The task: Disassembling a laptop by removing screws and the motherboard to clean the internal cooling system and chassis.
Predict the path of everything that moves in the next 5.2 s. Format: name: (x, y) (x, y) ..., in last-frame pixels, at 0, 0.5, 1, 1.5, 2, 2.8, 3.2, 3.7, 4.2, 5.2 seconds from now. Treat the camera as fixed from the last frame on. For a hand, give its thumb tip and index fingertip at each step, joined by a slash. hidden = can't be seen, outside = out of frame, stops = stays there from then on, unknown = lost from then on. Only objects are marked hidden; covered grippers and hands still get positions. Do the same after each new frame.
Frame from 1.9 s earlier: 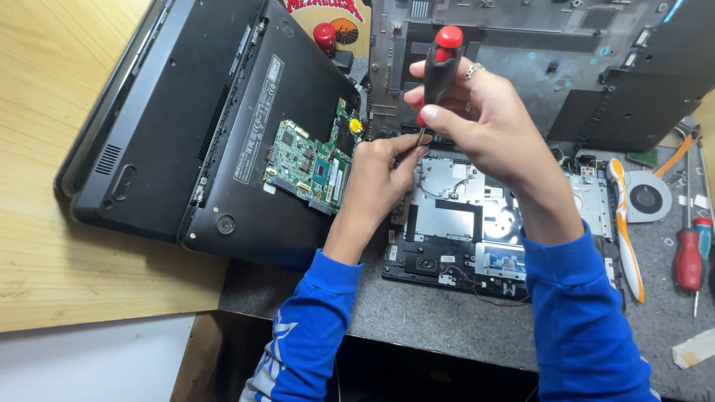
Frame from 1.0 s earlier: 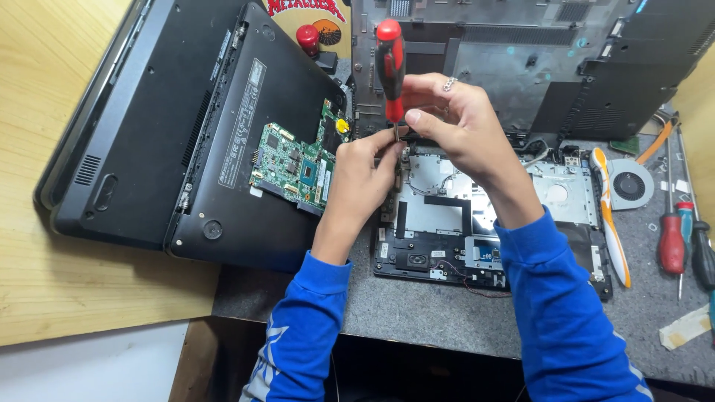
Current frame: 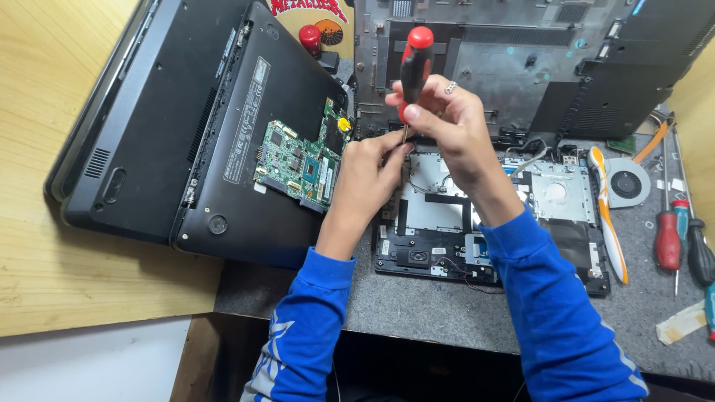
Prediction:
large red and black screwdriver: (412, 83) (530, 73) outside (664, 157) (678, 144) (676, 172) stops
orange and white toothbrush: (607, 214) (607, 214) (607, 214) (607, 214) (605, 179) (575, 228) (525, 197) (505, 202) (517, 226) (538, 199)
left hand: (408, 145)/(414, 139) (404, 137)/(408, 120) (405, 146)/(408, 142) (421, 160)/(421, 157) (436, 172)/(433, 167) (448, 191)/(449, 163) (447, 197)/(449, 168) (445, 199)/(445, 166) (444, 199)/(442, 168) (440, 197)/(464, 180)
right hand: (404, 115)/(404, 95) (517, 73)/(518, 71) (696, 139)/(689, 139) (656, 171)/(693, 147) (628, 175)/(646, 176) (580, 241)/(596, 237) (525, 221)/(537, 209) (503, 232)/(514, 216) (523, 247)/(534, 247) (550, 218)/(551, 219)

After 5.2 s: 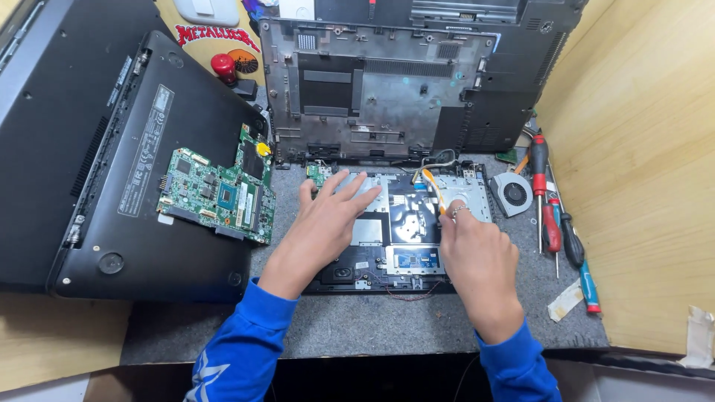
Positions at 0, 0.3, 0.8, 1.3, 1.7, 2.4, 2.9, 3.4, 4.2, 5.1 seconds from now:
orange and white toothbrush: (441, 207) (446, 214) (455, 243) (474, 254) (501, 268) (489, 250) (469, 238) (477, 242) (499, 251) (535, 242)
left hand: (356, 213)/(376, 195) (344, 214)/(374, 186) (352, 212)/(376, 188) (356, 213)/(375, 190) (361, 215)/(374, 191) (385, 242)/(377, 182) (385, 244)/(376, 182) (385, 243)/(375, 183) (385, 243)/(377, 182) (399, 299)/(396, 273)
right hand: (450, 223)/(453, 223) (449, 230)/(455, 235) (462, 252)/(467, 250) (471, 274)/(476, 272) (497, 280)/(501, 280) (488, 265)/(492, 267) (474, 254)/(483, 248) (482, 251)/(491, 254) (501, 263)/(512, 273) (523, 259)/(545, 242)

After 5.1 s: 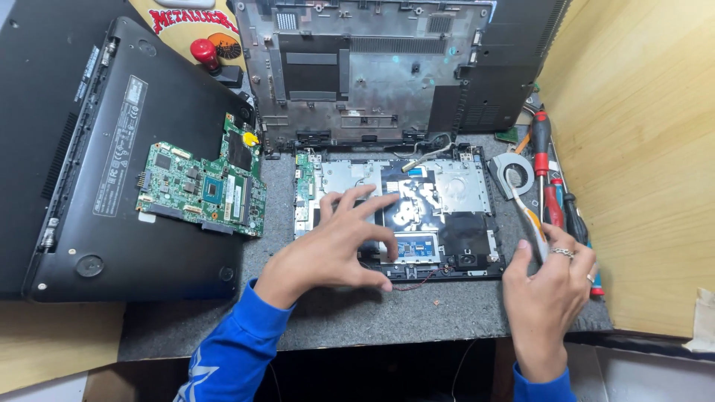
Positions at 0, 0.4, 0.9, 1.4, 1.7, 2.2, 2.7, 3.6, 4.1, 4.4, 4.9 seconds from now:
orange and white toothbrush: (535, 228) (512, 227) (506, 219) (481, 242) (481, 242) (481, 242) (481, 242) (481, 242) (481, 242) (481, 242) hidden
green laptop motherboard: (207, 185) (207, 185) (207, 185) (207, 185) (207, 185) (207, 185) (207, 185) (195, 183) (280, 151) (438, 149) (386, 173)
left hand: (393, 291)/(390, 264) (387, 281)/(385, 281) (380, 220)/(384, 219) (363, 204)/(362, 196) (358, 189)/(360, 188) (359, 194)/(357, 197) (356, 192)/(352, 191) (353, 190)/(347, 194) (335, 183)/(305, 148) (358, 201)/(350, 201) (326, 180)/(338, 175)
right hand: (522, 245)/(545, 228) (508, 246)/(510, 245) (516, 228)/(516, 223) (252, 269)/(253, 208) (205, 275)/(190, 143) (238, 216)/(238, 137) (409, 205)/(433, 142) (186, 235)/(156, 149) (278, 173)/(263, 79) (489, 141)/(435, 90) (431, 167)/(419, 135)

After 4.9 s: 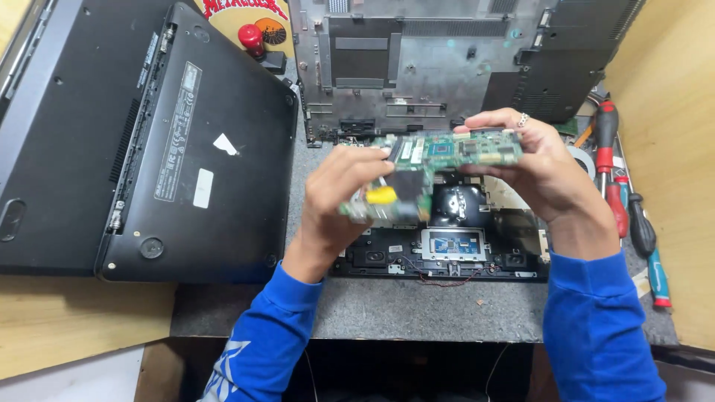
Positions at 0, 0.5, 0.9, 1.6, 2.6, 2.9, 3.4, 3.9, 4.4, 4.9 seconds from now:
green laptop motherboard: (430, 163) (471, 183) (488, 147) (503, 131) (553, 121) (581, 113) (524, 188) (478, 217) (468, 182) (472, 194)
left hand: (372, 170)/(387, 165) (408, 182)/(419, 161) (399, 197)/(422, 160) (414, 189)/(409, 152) (407, 182)/(411, 144) (404, 179)/(411, 150) (416, 144)/(437, 151) (479, 184)/(477, 168) (450, 169)/(429, 136) (435, 137)/(453, 162)
right hand: (484, 159)/(470, 123) (530, 165)/(507, 128) (558, 144)/(548, 108) (541, 182)/(524, 116) (560, 154)/(577, 120) (593, 141)/(592, 127) (559, 175)/(541, 162) (553, 153)/(515, 123) (550, 144)/(534, 135) (536, 149)/(519, 137)

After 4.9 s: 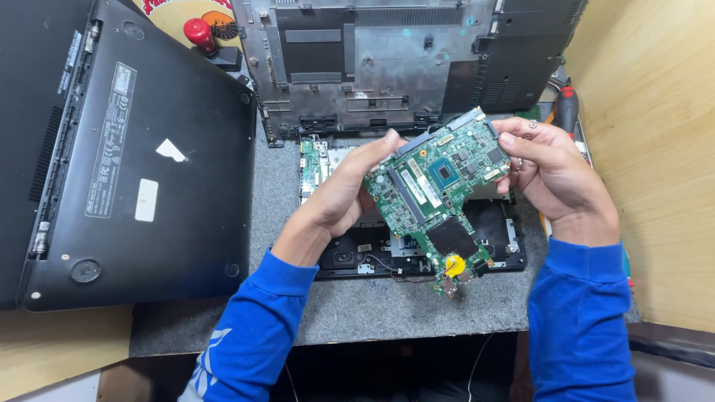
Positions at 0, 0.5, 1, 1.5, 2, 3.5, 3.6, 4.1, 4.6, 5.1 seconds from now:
green laptop motherboard: (440, 190) (438, 202) (445, 199) (451, 207) (442, 196) (443, 214) stops
thin red and black speaker wire: (411, 280) (411, 280) (411, 280) (411, 280) (411, 280) (411, 280) (411, 280) (411, 280) (411, 280) (378, 263)
left hand: (394, 135)/(415, 159) (421, 176)/(426, 186) (426, 198)/(428, 155) (434, 213)/(438, 189) (425, 198)/(425, 177) (426, 211)/(386, 162) (423, 206)/(385, 161) (418, 203)/(400, 161) (420, 204)/(392, 152) (443, 281)/(434, 286)
right hand: (499, 142)/(482, 130) (486, 145)/(471, 134) (508, 125)/(493, 122) (496, 136)/(482, 129) (508, 128)/(496, 123) (518, 200)/(518, 191) (518, 199)/(518, 192) (513, 201)/(512, 193) (498, 209)/(499, 188) (497, 208)/(496, 196)

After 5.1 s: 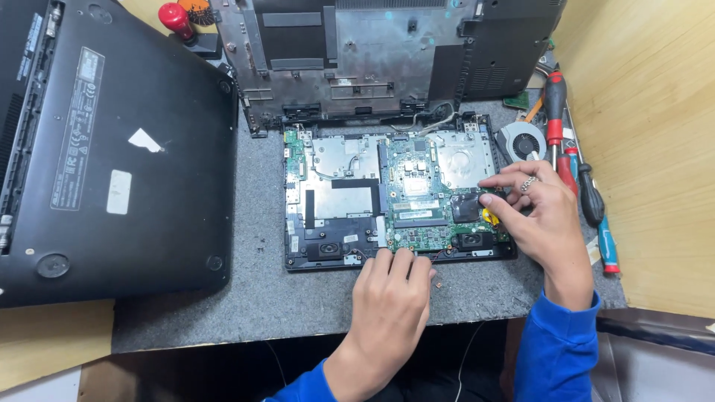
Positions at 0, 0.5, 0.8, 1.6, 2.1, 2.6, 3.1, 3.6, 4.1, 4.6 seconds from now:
gray display cable: (440, 123) (440, 123) (440, 123) (440, 123) (440, 123) (426, 129) (437, 103) (418, 143) (474, 164) (455, 168)
thin red and black speaker wire: (363, 256) (452, 255) (450, 246) (414, 278) stops
left hand: (430, 272)/(420, 277) (452, 273)/(445, 277) (445, 252)/(452, 242) (429, 245)/(431, 217) (376, 197)/(399, 173) (383, 167)/(384, 141) (382, 168)/(384, 142) (380, 154)/(383, 128) (381, 161)/(385, 138) (389, 171)/(394, 144)
right hand: (484, 197)/(483, 185) (486, 199)/(485, 187) (486, 201)/(488, 186) (504, 214)/(517, 199) (498, 200)/(492, 179) (439, 123)/(440, 123) (453, 104)/(451, 107) (433, 144)/(434, 146) (465, 135)/(455, 138) (463, 154)/(450, 141)

